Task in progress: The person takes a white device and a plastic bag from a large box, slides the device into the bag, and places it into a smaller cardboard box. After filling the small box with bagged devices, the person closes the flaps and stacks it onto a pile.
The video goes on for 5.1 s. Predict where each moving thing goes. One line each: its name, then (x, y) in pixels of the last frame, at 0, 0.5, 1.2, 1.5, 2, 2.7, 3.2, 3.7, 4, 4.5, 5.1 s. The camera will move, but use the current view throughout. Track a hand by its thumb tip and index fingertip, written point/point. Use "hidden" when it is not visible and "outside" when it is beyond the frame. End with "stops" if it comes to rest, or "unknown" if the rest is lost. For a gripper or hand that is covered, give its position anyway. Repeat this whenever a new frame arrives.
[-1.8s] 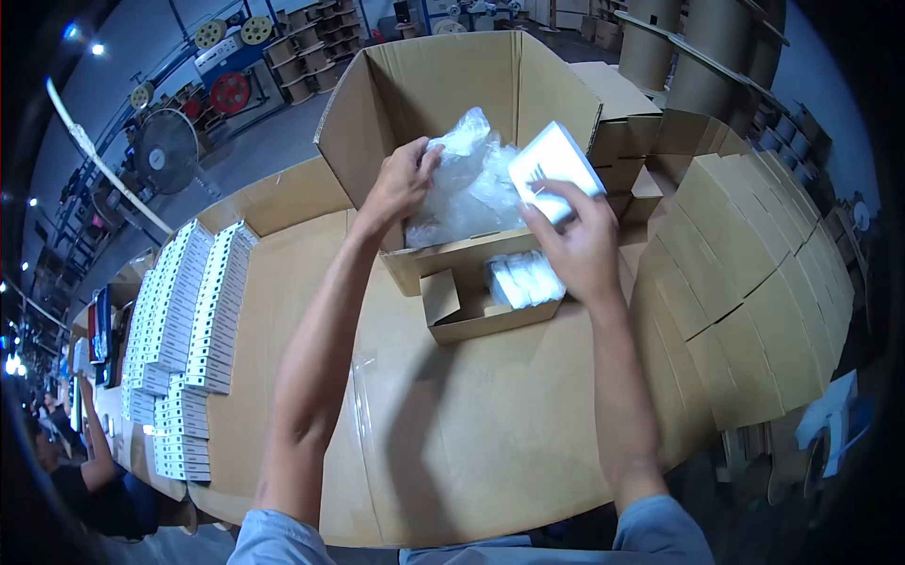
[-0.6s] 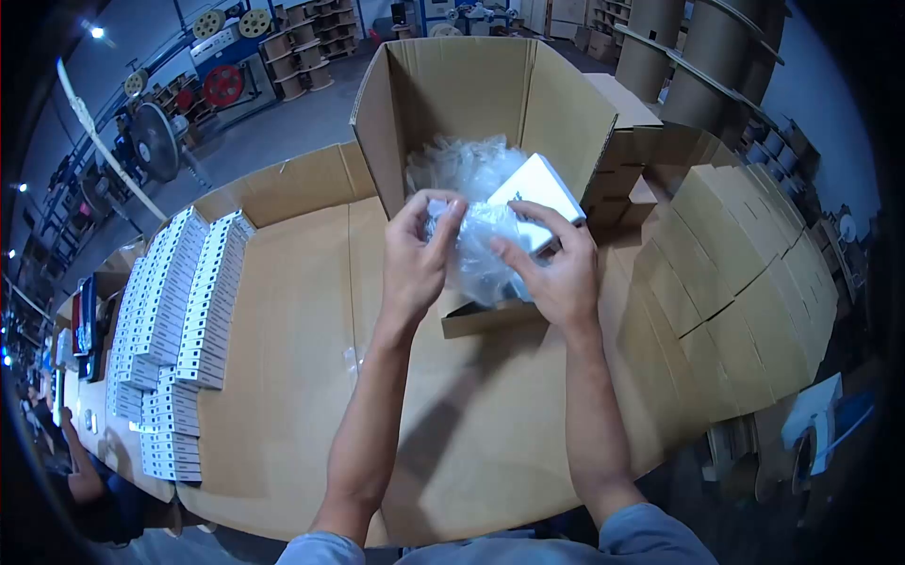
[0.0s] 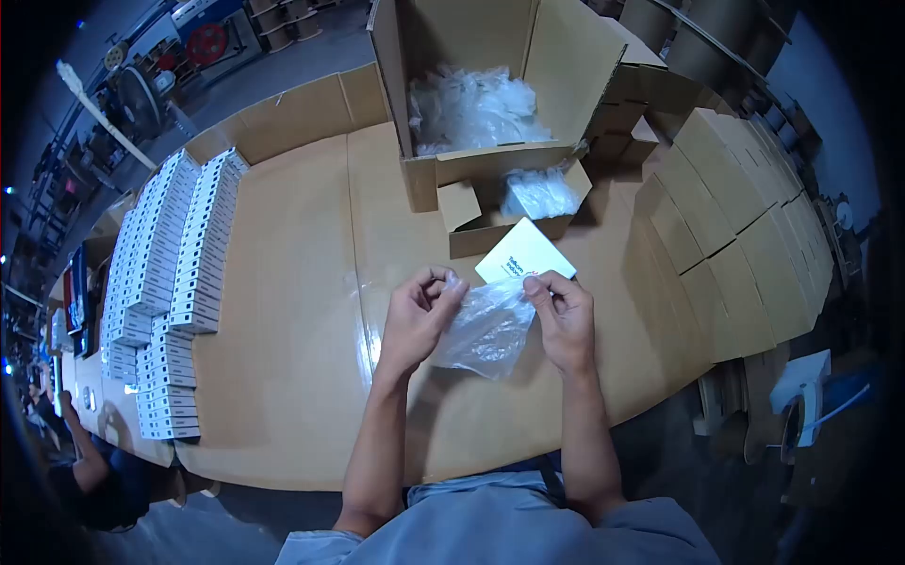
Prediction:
white square device with logo: (525, 263) (509, 299) (513, 305) (514, 306) (528, 311) (534, 306) (543, 272) (517, 300) (502, 311) (481, 305) (488, 328)
clear plastic bag: (485, 326) (480, 331) (465, 332) (486, 334) (468, 350) (479, 325) (504, 345) (482, 343) (492, 358) (481, 347) (489, 330)
left hand: (462, 283)/(456, 289) (445, 317)/(443, 284) (421, 308)/(415, 305) (488, 332)/(481, 321) (406, 271)/(425, 282) (487, 339)/(472, 310) (503, 365)/(486, 334) (494, 356)/(476, 325) (480, 336)/(481, 324) (431, 313)/(451, 297) (435, 323)/(441, 281)
right hand: (528, 280)/(522, 297) (531, 302)/(521, 316) (503, 326)/(496, 334) (498, 333)/(500, 336) (506, 344)/(513, 346) (528, 331)/(521, 329) (551, 293)/(589, 269) (529, 303)/(554, 280) (507, 305)/(516, 282) (512, 320)/(515, 309) (526, 334)/(527, 313)

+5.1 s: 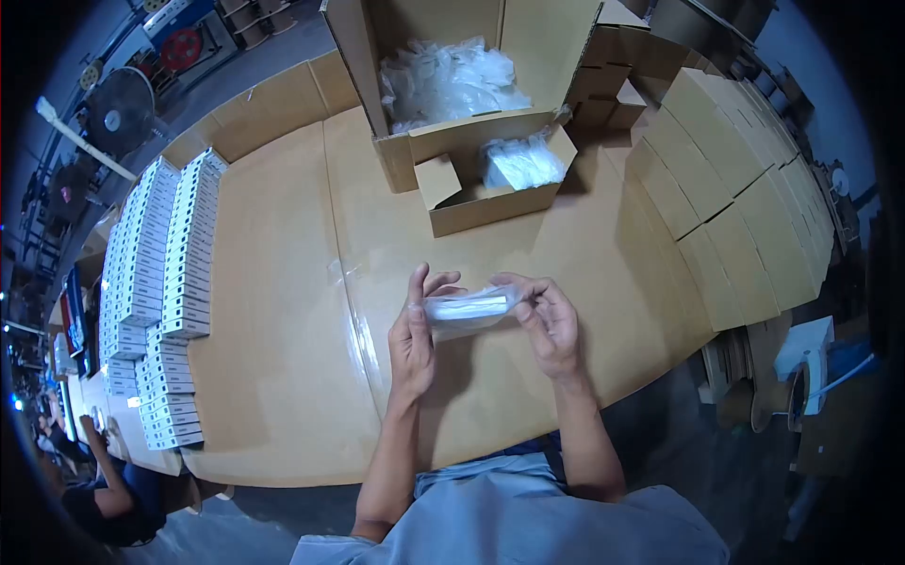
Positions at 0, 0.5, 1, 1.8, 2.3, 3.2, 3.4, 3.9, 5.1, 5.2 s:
white square device with logo: (468, 309) (471, 326) (463, 324) (491, 155) (496, 164) (511, 166) (509, 170) (491, 173) stops
clear plastic bag: (470, 311) (471, 321) (460, 319) (490, 150) (494, 159) (509, 164) (506, 168) (491, 170) stops
white square device with logo: hidden hidden (136, 318) (136, 318) (136, 318) (138, 322) (141, 329) (338, 321) (552, 220) (527, 213)
clear plastic bag: hidden hidden hidden hidden hidden hidden hidden hidden (453, 112) (470, 223)
left hand: (416, 306)/(421, 261) (447, 312)/(459, 311) (410, 300)/(439, 298) (277, 351)/(282, 337) (189, 396)/(190, 388) (132, 336)/(120, 320) (135, 351)/(122, 340) (345, 358)/(329, 351) (445, 109)/(433, 93) (454, 218)/(439, 195)
right hand: (513, 311)/(513, 289) (490, 315)/(489, 310) (481, 334)/(479, 310) (511, 194)/(517, 192) (510, 189)/(509, 179) (499, 182)/(513, 178) (498, 193)/(513, 172) (384, 347)/(368, 302) (552, 254)/(549, 229) (516, 256)/(514, 235)

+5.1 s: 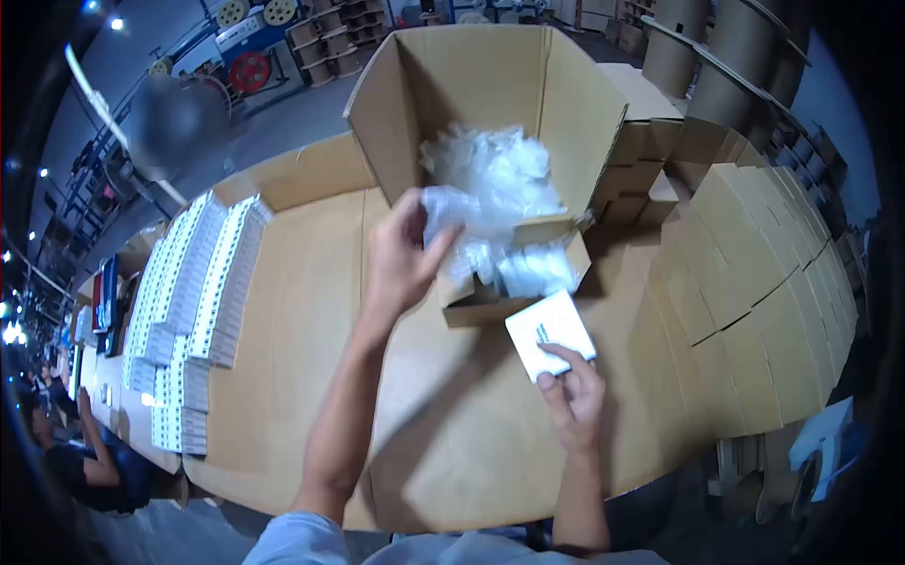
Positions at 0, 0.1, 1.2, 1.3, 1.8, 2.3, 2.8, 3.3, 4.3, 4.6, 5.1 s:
white square device with logo: (550, 338) (523, 333) (455, 394) (454, 394) (458, 400) (469, 404) (477, 402) (482, 367) (419, 378) (419, 378) (418, 403)
clear plastic bag: (464, 230) (466, 340) (417, 416) (421, 419) (427, 422) (426, 427) (433, 404) (441, 431) (425, 428) (426, 429) (417, 442)
left hand: (456, 227)/(447, 208) (451, 334)/(442, 309) (394, 411)/(380, 403) (411, 416)/(404, 408) (414, 392)/(407, 387) (411, 388)/(409, 392) (425, 420)/(400, 377) (444, 447)/(433, 417) (399, 396)/(419, 390) (398, 396)/(418, 390) (386, 389)/(419, 387)
right hand: (539, 375)/(542, 349) (501, 377)/(507, 353) (452, 417)/(458, 418) (450, 416)/(455, 419) (442, 430)/(452, 430) (452, 430)/(466, 429) (459, 424)/(470, 425) (498, 390)/(517, 349) (462, 421)/(461, 392) (458, 415)/(460, 406) (450, 432)/(450, 424)

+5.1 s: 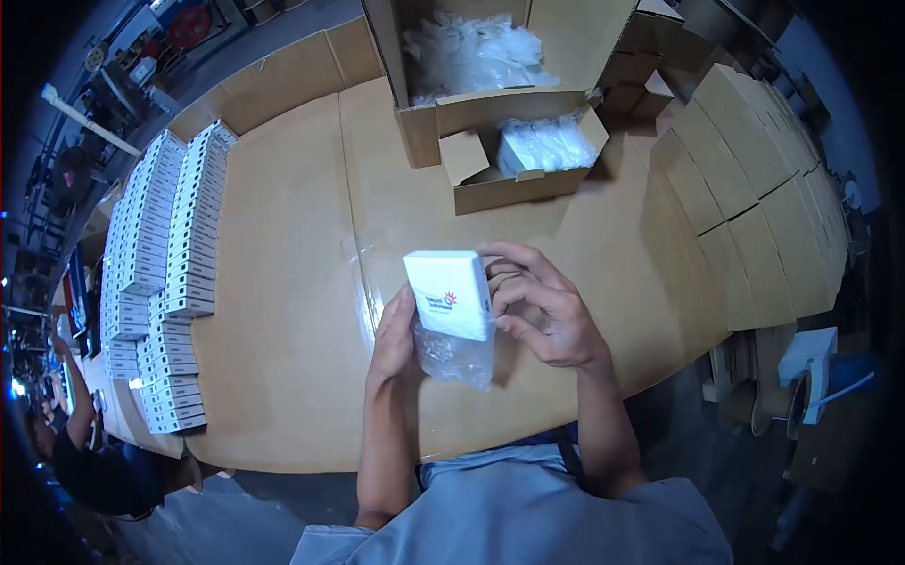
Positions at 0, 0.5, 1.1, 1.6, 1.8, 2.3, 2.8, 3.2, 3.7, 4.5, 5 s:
white square device with logo: (450, 294) (446, 296) (467, 316) (459, 315) (459, 318) (465, 298) (506, 140) (512, 144) (519, 150) (504, 151) (504, 151)
clear plastic bag: (454, 343) (451, 296) (466, 310) (461, 310) (458, 314) (465, 300) (505, 137) (510, 142) (517, 148) (504, 149) (504, 149)
white square device with logo: hidden hidden (189, 312) (189, 312) (189, 312) (189, 312) (189, 312) (189, 312) (193, 310) (448, 256) (569, 207)
left hand: (404, 286)/(439, 280) (390, 290)/(406, 246) (436, 304)/(449, 297) (415, 297)/(440, 294) (402, 297)/(422, 277) (434, 321)/(432, 288) (234, 339)/(217, 314) (173, 335)/(154, 324) (182, 328)/(170, 313) (428, 305)/(425, 280) (444, 44)/(442, 43)
right hand: (497, 321)/(499, 309) (510, 303)/(518, 268) (489, 305)/(481, 296) (477, 328)/(471, 301) (483, 326)/(478, 299) (499, 302)/(492, 287) (527, 165)/(533, 150) (521, 159)/(528, 153) (528, 164)/(534, 159) (443, 283)/(430, 255) (578, 224)/(566, 218)

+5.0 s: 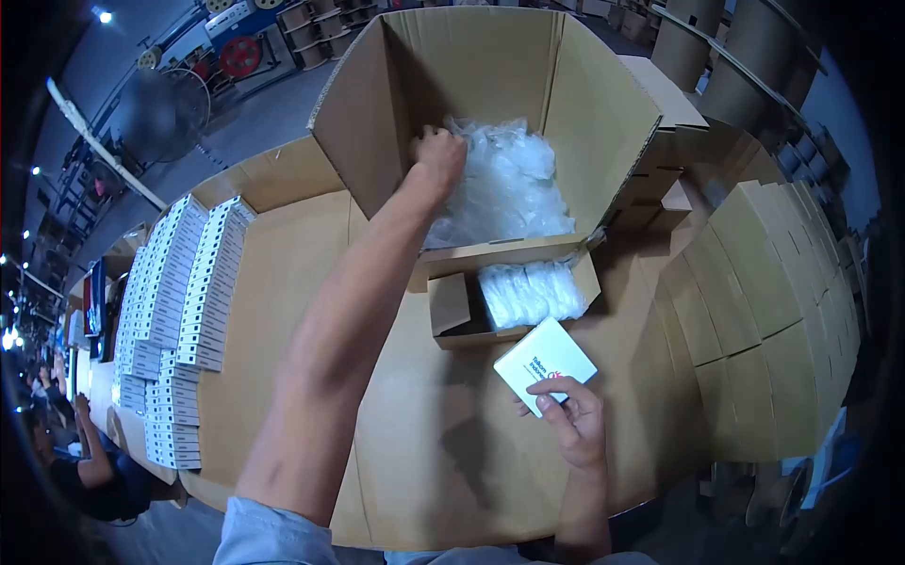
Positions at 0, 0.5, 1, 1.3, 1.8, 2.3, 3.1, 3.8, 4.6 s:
white square device with logo: (544, 366) (572, 369) (591, 347) (518, 374) (510, 394) (483, 400) (494, 397) (496, 412) (506, 411)
clear plastic bag: hidden hidden (492, 306) (458, 414) (442, 428) (438, 414) (438, 438) stops
left hand: (450, 160)/(449, 157) (431, 159)/(430, 159) (475, 323)/(481, 310) (423, 416)/(438, 409) (411, 424)/(404, 420) (415, 433)/(408, 425) (437, 440)/(424, 414) (389, 390)/(382, 388) (443, 461)/(432, 428)
right hand: (540, 398)/(529, 390) (571, 403)/(563, 396) (553, 411)/(565, 366) (488, 426)/(490, 421) (475, 446)/(476, 440) (445, 438)/(447, 424) (461, 445)/(471, 443) (463, 457)/(471, 453) (478, 458)/(480, 450)

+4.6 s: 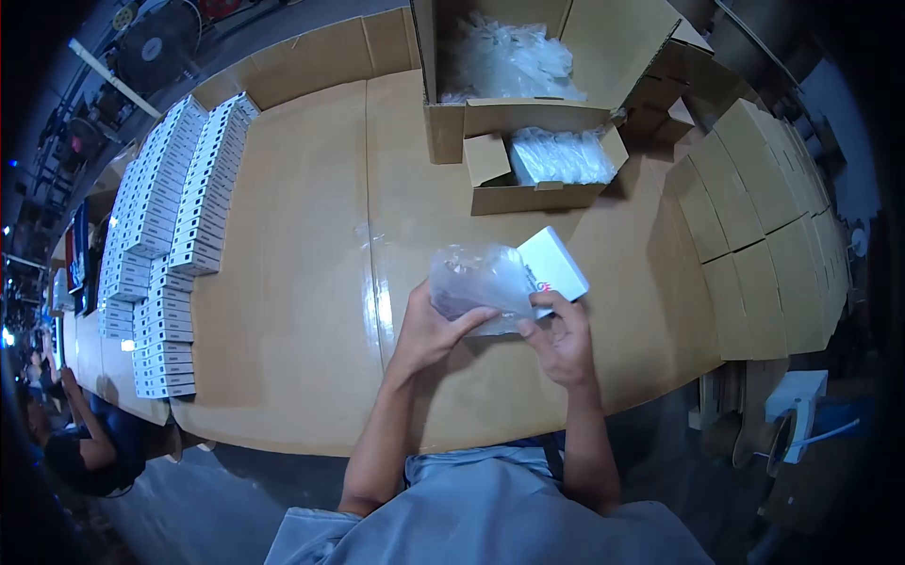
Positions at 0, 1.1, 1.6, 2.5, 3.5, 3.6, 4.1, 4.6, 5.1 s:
white square device with logo: (544, 271) (496, 277) (481, 283) (480, 300) (486, 306) (492, 306) (505, 263) (530, 149) (523, 147)
clear plastic bag: (481, 288) (490, 315) (477, 308) (477, 297) (486, 304) (487, 303) (501, 262) (529, 146) (523, 142)
left hand: (495, 312)/(478, 279) (493, 326)/(484, 293) (434, 281)/(455, 267) (471, 303)/(473, 278) (440, 279)/(455, 258) (457, 289)/(458, 252) (443, 302)/(442, 267) (456, 232)/(437, 207) (492, 178)/(465, 158)
right hand: (527, 314)/(526, 306) (517, 267)/(530, 246) (517, 296)/(523, 287) (500, 313)/(504, 287) (504, 320)/(503, 296) (508, 318)/(509, 292) (539, 277)/(545, 263) (536, 177)/(550, 166) (528, 164)/(539, 154)

